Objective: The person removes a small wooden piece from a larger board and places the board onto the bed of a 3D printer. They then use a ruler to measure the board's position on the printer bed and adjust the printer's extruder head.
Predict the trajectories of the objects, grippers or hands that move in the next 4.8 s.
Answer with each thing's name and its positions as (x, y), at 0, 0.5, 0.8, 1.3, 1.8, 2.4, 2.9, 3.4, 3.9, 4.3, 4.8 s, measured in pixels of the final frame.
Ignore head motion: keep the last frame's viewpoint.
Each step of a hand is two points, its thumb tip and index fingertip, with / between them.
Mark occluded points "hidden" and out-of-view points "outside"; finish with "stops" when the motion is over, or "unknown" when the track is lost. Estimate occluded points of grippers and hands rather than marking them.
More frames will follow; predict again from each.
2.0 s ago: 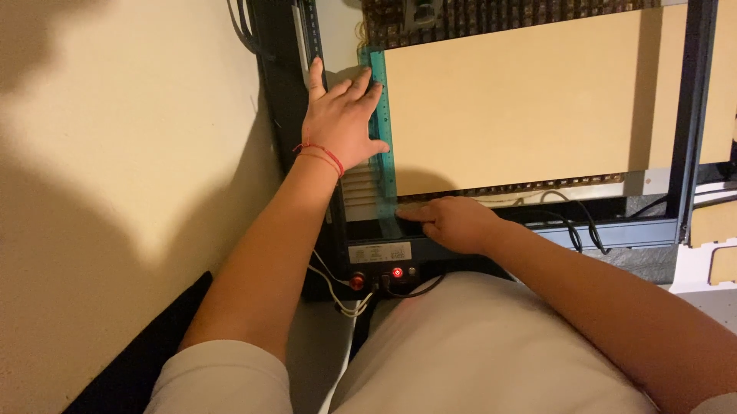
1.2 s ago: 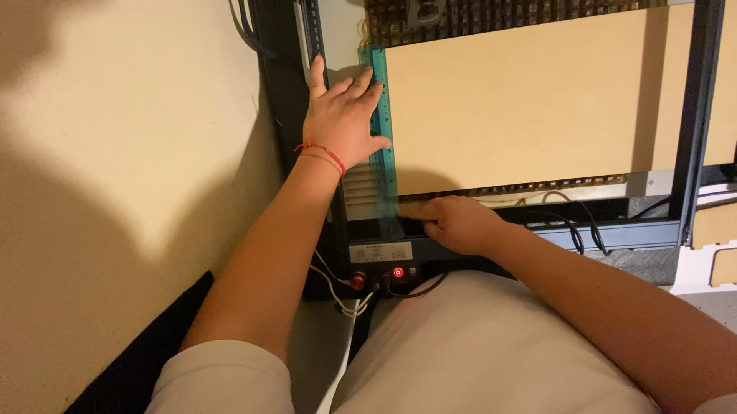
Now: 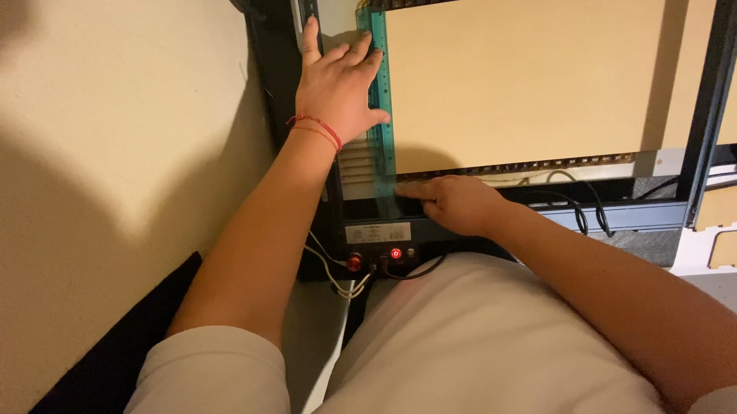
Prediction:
translucent teal plastic ruler: (380, 115) (380, 115) (378, 114) (372, 115) (385, 115) (578, 249) (576, 277) (587, 291) (591, 295) stops
left hand: (391, 116)/(375, 53) (391, 115)/(376, 52) (388, 115)/(374, 54) (384, 108)/(371, 59) (358, 59)/(362, 32) (381, 92)/(370, 50) stops
right hand: (431, 204)/(396, 190) (431, 202)/(397, 189) (427, 203)/(397, 187) (397, 208)/(378, 183) (413, 187)/(403, 184) (647, 308)/(640, 319) (647, 330)/(639, 339) (673, 340)/(653, 348) (669, 340)/(657, 352) (675, 346)/(661, 355) (678, 355)/(664, 366)

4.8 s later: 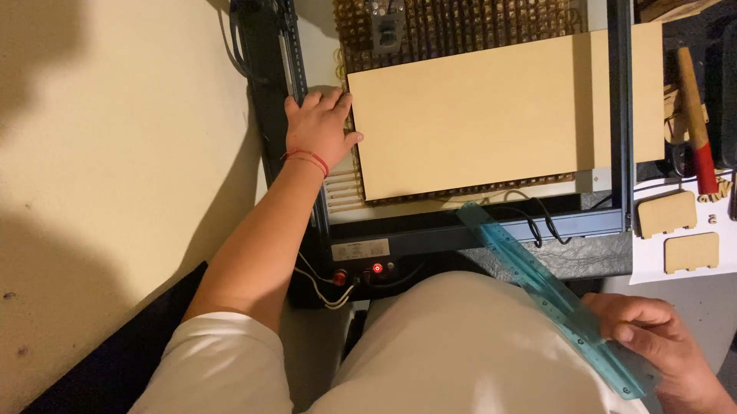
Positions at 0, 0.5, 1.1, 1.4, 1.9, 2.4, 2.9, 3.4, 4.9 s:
translucent teal plastic ruler: (546, 291) (545, 292) (543, 292) (543, 292) (537, 287) (543, 289) (543, 306) (514, 247) (449, 191)
left hand: (361, 133)/(347, 97) (360, 132)/(347, 95) (360, 132)/(347, 96) (364, 139)/(349, 96) (365, 153)/(351, 94) (369, 150)/(350, 92) (379, 135)/(365, 97) (400, 189)/(394, 199) (364, 209)/(354, 217)
right hand: (617, 329)/(611, 344) (615, 331)/(608, 344) (608, 327)/(603, 341) (607, 327)/(599, 340) (597, 321)/(590, 329) (586, 324)/(584, 333) (600, 343)/(599, 344) (610, 284)/(594, 275) (519, 181)/(522, 165)

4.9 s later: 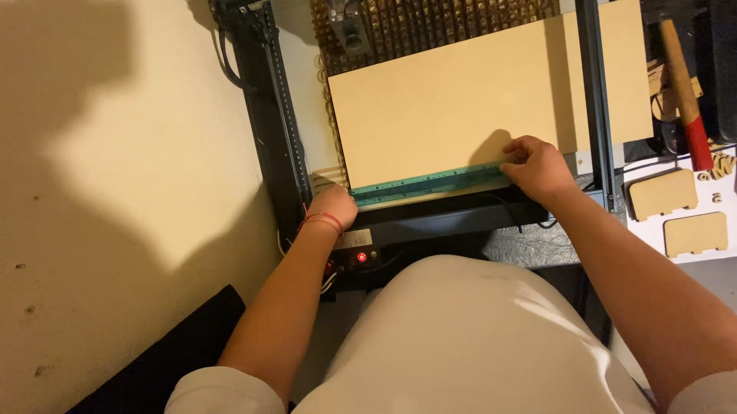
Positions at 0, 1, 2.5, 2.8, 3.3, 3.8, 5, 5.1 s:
left hand: (352, 204)/(345, 212) (344, 199)/(340, 197) (348, 195)/(344, 196) (350, 194)/(344, 194) (350, 195)/(346, 198) (349, 192)/(343, 194) stops
right hand: (503, 170)/(507, 154) (496, 167)/(492, 154) (500, 167)/(500, 152) (499, 167)/(506, 147) (506, 164)/(516, 155) (516, 162)/(511, 157) stops

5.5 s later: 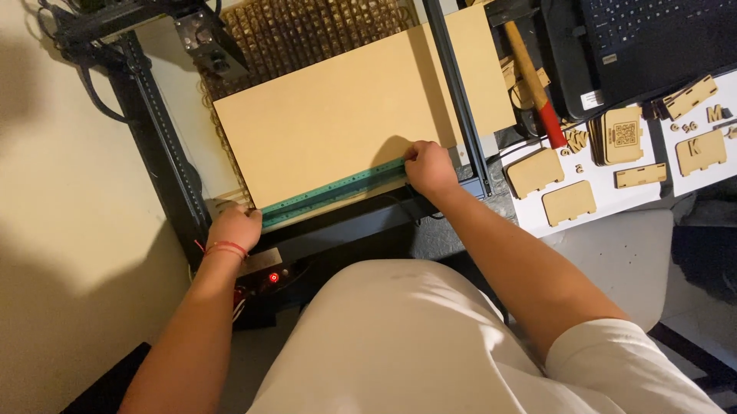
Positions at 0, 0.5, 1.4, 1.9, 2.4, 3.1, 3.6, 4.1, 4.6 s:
translucent teal plastic ruler: (337, 192) (338, 192) (339, 193) (336, 187) (337, 186) (336, 186) (497, 158) (600, 116) (522, 134)
left hand: (263, 214)/(252, 219) (261, 216)/(250, 220) (351, 183)/(366, 174) (373, 163)/(386, 164) (375, 161)/(385, 166) (380, 159)/(378, 166) (365, 156)/(401, 162) (363, 169)/(396, 160) (360, 171)/(401, 159)
right hand: (412, 161)/(407, 159) (411, 159)/(407, 159) (411, 156)/(411, 159) (413, 155)/(412, 157) (415, 155)/(413, 158) (407, 166)/(409, 161) (602, 132)/(603, 123) (714, 100)/(717, 105) (597, 103)/(600, 103)

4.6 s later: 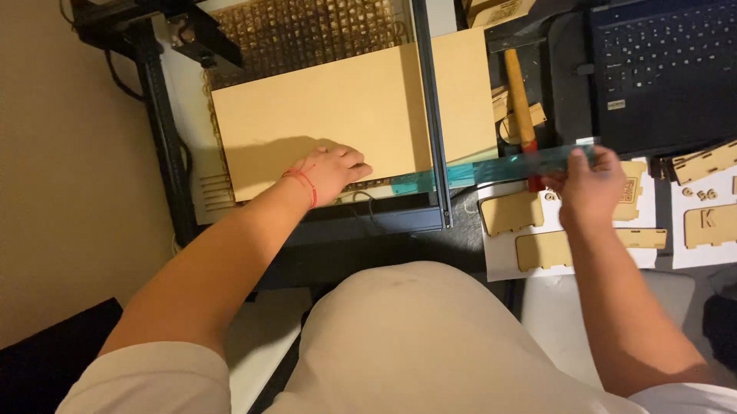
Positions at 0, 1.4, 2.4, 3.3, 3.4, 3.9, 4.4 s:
translucent teal plastic ruler: (495, 169) (466, 170) (464, 170) (465, 169) (465, 169) (463, 169) (460, 171)
left hand: (320, 177)/(368, 172) (322, 176)/(362, 177) (347, 183)/(363, 175) (366, 189)/(359, 184) (364, 188)/(358, 184) (361, 184)/(355, 190) (359, 181)/(355, 191)
right hand: (577, 151)/(581, 152) (546, 151)/(549, 152) (548, 156)/(549, 156) (544, 155)/(545, 150) (544, 157)/(546, 151) (541, 160)/(548, 151) (540, 166)/(548, 158)

